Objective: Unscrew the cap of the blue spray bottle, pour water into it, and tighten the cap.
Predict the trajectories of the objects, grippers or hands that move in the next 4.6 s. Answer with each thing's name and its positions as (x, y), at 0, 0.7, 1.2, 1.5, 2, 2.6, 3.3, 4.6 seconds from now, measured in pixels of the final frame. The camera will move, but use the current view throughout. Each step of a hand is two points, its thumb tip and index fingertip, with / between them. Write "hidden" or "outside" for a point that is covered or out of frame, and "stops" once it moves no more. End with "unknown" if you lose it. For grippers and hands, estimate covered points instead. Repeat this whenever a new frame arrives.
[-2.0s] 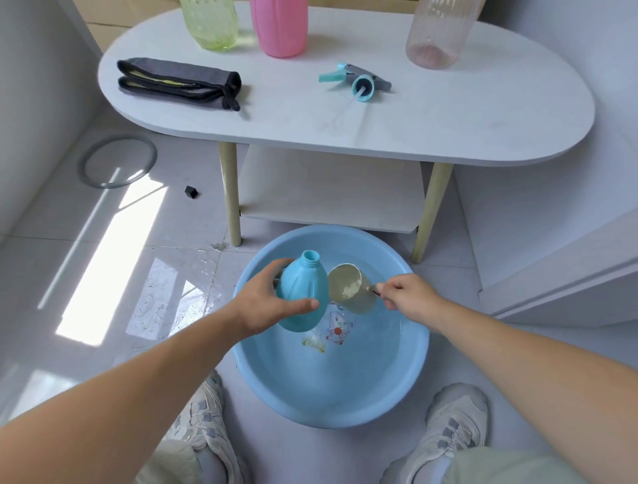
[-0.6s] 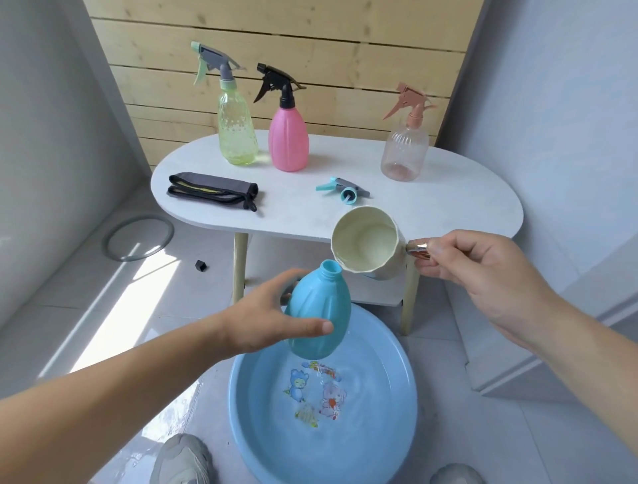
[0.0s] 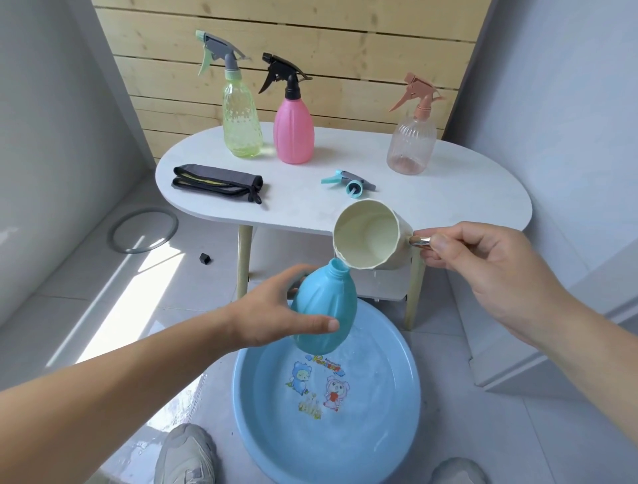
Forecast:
blue spray bottle body: (326, 305) (319, 310) (320, 309) (320, 309) (321, 310) (321, 312) (322, 314) (300, 308)
cream mug with metal ring handle: (372, 236) (364, 237) (366, 236) (365, 236) (365, 233) (367, 230) (366, 223) (370, 281)
left hand: (333, 327)/(330, 278) (325, 332)/(323, 280) (327, 329)/(325, 281) (327, 330)/(326, 280) (328, 331)/(326, 281) (328, 331)/(327, 282) (328, 331)/(326, 283) (307, 326)/(307, 284)
right hand: (441, 234)/(416, 240) (422, 239)/(409, 244) (422, 243)/(413, 251) (421, 243)/(413, 252) (419, 243)/(414, 255) (420, 243)/(413, 252) (419, 246)/(414, 252) (416, 280)/(412, 305)

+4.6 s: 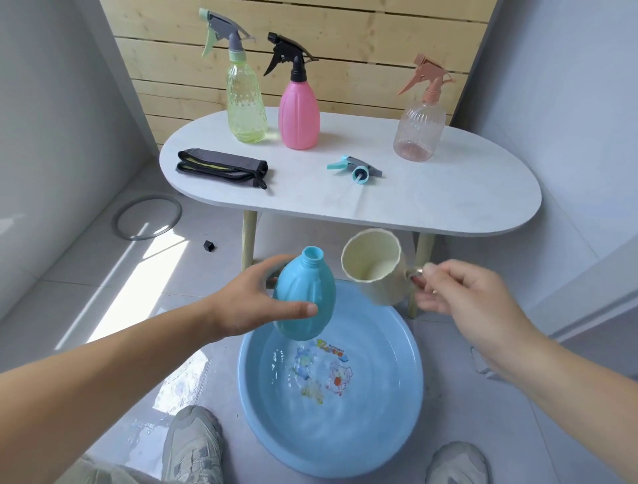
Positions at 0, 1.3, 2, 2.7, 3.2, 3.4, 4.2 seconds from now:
blue spray bottle body: (306, 292) (318, 296) (301, 275) (322, 282) (327, 285) (330, 285) (328, 291)
cream mug with metal ring handle: (377, 266) (349, 353) (347, 326) (384, 225) (376, 214) stops
left hand: (313, 310)/(314, 269) (324, 312)/(320, 270) (311, 292)/(307, 249) (334, 299)/(329, 250) (339, 300)/(336, 254) (341, 301)/(338, 254) (335, 308)/(333, 261)
right hand: (424, 266)/(419, 290) (364, 352)/(371, 363) (376, 323)/(382, 339) (450, 230)/(443, 255) (440, 219)/(425, 233) (439, 221)/(423, 229) (434, 222)/(424, 236)

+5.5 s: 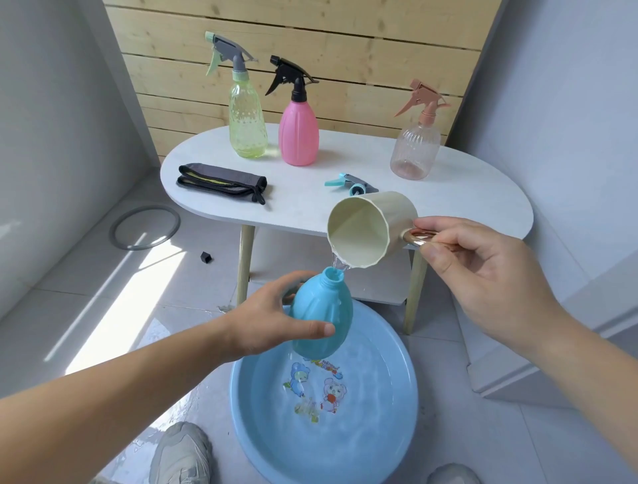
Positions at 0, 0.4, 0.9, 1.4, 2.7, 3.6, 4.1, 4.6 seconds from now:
blue spray bottle body: (323, 312) (322, 313) (321, 313) (322, 315) (305, 326) (319, 339) (310, 328) (314, 320)
cream mug with metal ring handle: (371, 230) (370, 230) (369, 225) (367, 224) (356, 341) (353, 373) (353, 336) (371, 256)
left hand: (330, 329)/(328, 280) (329, 330)/(328, 280) (329, 330)/(329, 282) (330, 333)/(329, 284) (315, 344)/(313, 297) (326, 357)/(323, 311) (322, 344)/(314, 298) (325, 338)/(318, 288)
right hand: (426, 247)/(419, 257) (423, 250)/(415, 259) (422, 254)/(417, 261) (420, 257)/(417, 265) (371, 330)/(392, 347) (359, 368)/(371, 382) (372, 331)/(373, 345) (427, 262)/(423, 281)

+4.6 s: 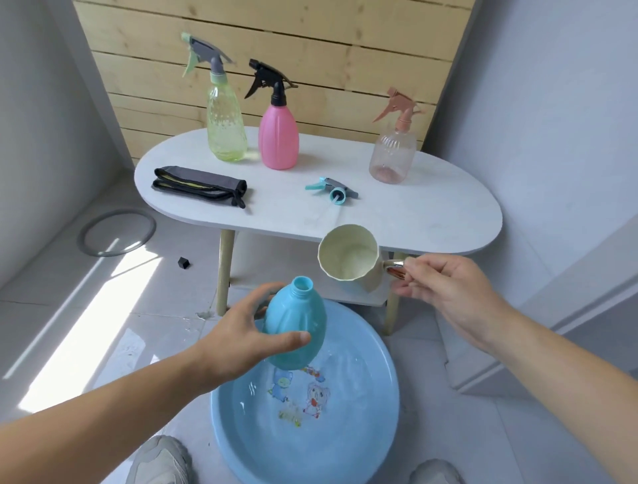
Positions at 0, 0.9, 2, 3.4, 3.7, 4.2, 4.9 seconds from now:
blue spray bottle body: (296, 322) (306, 320) (305, 322) (311, 326) (309, 324) (310, 304) (301, 329)
cream mug with metal ring handle: (352, 257) (352, 229) hidden (335, 366) (332, 368) (326, 353) (326, 353)
left hand: (307, 340)/(300, 290) (318, 336)/(310, 289) (317, 338)/(309, 290) (321, 343)/(312, 300) (319, 340)/(309, 298) (322, 318)/(312, 277) (312, 343)/(303, 304)
right hand: (406, 262)/(402, 281) (399, 257)/(392, 265) (397, 251)/(397, 261) (344, 356)/(351, 366) (346, 361)/(355, 370) (348, 294)/(350, 306) (347, 393)/(348, 379)

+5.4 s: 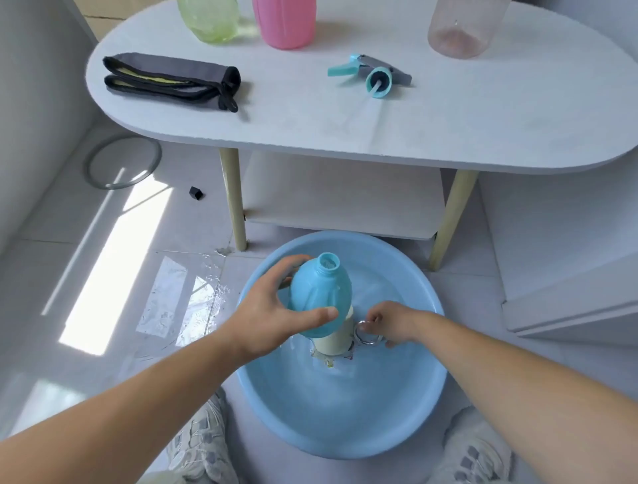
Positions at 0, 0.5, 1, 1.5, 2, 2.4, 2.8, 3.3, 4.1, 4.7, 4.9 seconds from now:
blue spray bottle body: (321, 295) (313, 292) (316, 289) (323, 267) (381, 120) (390, 87) (381, 74) (354, 96) (358, 52) (363, 49) (367, 46)
cream mug with metal ring handle: (335, 337) (367, 316) (384, 308) (450, 310) (551, 53) (516, 65) (558, 7) stops
blue and grey trigger spray cap: (374, 74) (374, 74) (374, 74) (374, 74) (374, 74) (374, 74) (374, 74) (363, 61) outside outside outside
left hand: (334, 313)/(320, 264) (331, 316)/(313, 256) (335, 317)/(314, 240) (347, 304)/(327, 206) (418, 148)/(384, 55) (422, 103)/(398, 32) (415, 88)/(389, 12) (377, 115)/(358, 45) (390, 60)/outside (396, 58)/(360, 2) (400, 49)/(370, 4)
right hand: (362, 327)/(374, 332) (376, 298)/(386, 310) (391, 310)/(394, 305) (456, 239)/(462, 279) outside/(597, 76) (590, 92)/(565, 94) outside (357, 52)/(385, 69) outside outside outside

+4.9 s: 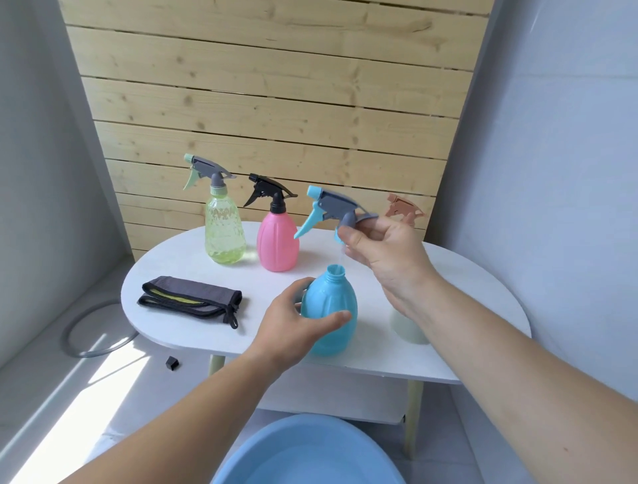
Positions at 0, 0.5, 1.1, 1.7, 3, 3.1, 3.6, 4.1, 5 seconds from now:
blue spray bottle body: (330, 309) (336, 307) (338, 307) (342, 306) (343, 308) (342, 308) (343, 307) (339, 307) (338, 305)
blue and grey trigger spray cap: (337, 210) (330, 241) (336, 243) stops
left hand: (350, 315)/(331, 286) (356, 311)/(336, 281) (356, 322)/(334, 279) (351, 331)/(332, 275) (358, 327)/(328, 283) (356, 323)/(331, 279) (362, 325)/(329, 277) (360, 324)/(324, 284) (349, 326)/(334, 285)
right hand: (339, 231)/(341, 227) (333, 264)/(337, 254) (334, 269)/(339, 262) (339, 264)/(345, 259) (341, 264)/(347, 259) (341, 265)/(347, 258) (340, 265)/(346, 260) (335, 263)/(342, 259) (335, 276)/(336, 271)

